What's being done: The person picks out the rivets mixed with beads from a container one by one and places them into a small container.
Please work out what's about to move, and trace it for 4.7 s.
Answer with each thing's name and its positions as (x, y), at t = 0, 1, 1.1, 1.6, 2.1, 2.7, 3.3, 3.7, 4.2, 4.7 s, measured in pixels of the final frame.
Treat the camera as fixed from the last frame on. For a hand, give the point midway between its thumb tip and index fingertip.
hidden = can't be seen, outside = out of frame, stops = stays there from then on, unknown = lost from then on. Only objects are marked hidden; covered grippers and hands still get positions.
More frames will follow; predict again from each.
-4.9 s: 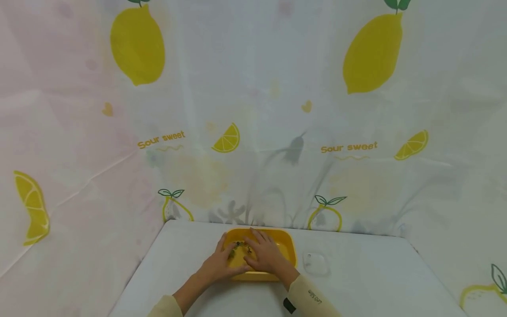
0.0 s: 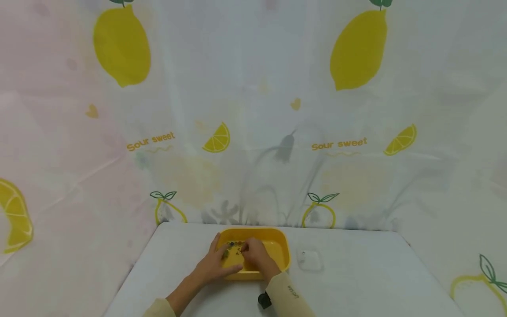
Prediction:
small metal rivet: (241, 251) (240, 242) (242, 239) (250, 233) (259, 230) (270, 229) (290, 229) (304, 229) (317, 234) (317, 235)
right hand: (239, 255) (237, 243) (237, 239) (246, 230) (255, 229) (265, 230) (287, 229) (301, 230) (313, 235) (313, 235)

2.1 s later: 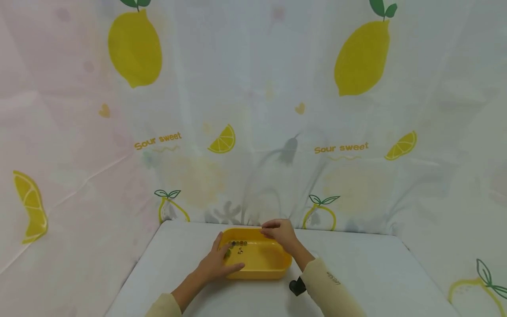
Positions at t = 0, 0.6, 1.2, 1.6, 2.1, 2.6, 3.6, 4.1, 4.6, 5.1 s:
small metal rivet: (261, 230) (272, 229) (292, 229) (305, 230) (318, 235) (318, 236) (316, 244) stops
right hand: (258, 228) (267, 230) (289, 230) (303, 230) (314, 236) (314, 236) (313, 243) stops

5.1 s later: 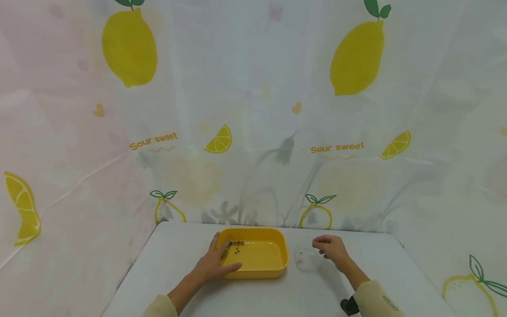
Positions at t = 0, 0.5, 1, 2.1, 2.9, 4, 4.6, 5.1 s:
small metal rivet: (312, 245) (303, 253) stops
right hand: (310, 244) (310, 244) (313, 240) (330, 236) (320, 228) (276, 232) (258, 241) (249, 244)

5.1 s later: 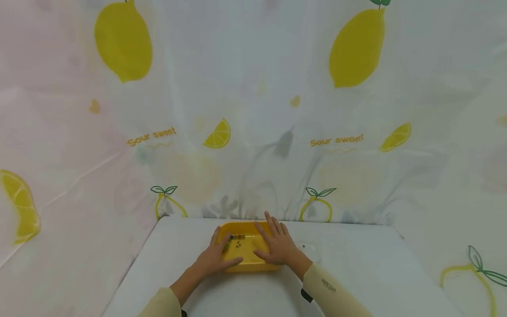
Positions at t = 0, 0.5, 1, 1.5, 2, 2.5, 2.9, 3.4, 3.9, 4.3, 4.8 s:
right hand: (250, 238) (245, 239) (238, 240) (232, 240) (228, 241) (231, 248) (233, 249) stops

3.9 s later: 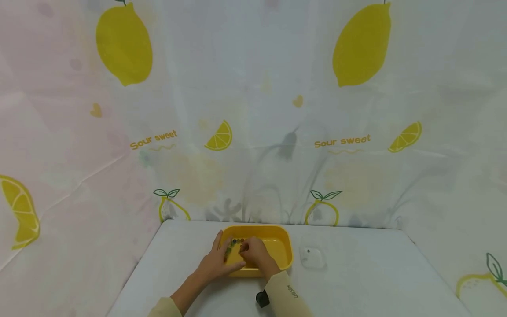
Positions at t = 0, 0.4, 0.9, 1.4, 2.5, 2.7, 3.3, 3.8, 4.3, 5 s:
small metal rivet: hidden (240, 252) (240, 251) (242, 244) (267, 229) (275, 225) (292, 222) (304, 223) (309, 227) (319, 237)
right hand: (236, 256) (236, 256) (237, 255) (239, 247) (264, 230) (270, 226) (289, 222) (301, 223) (307, 227) (316, 237)

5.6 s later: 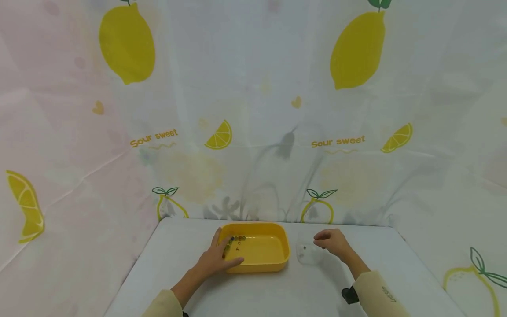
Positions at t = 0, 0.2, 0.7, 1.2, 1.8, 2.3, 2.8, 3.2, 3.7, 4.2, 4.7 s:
small metal rivet: (314, 241) (313, 241) (313, 242) (313, 242) (308, 255) (308, 255) (308, 255) (308, 255) (308, 255) hidden hidden
right hand: (311, 241) (311, 241) (310, 243) (310, 243) (312, 237) (330, 220) (334, 223) (332, 224) (325, 224) (301, 225) (281, 230)

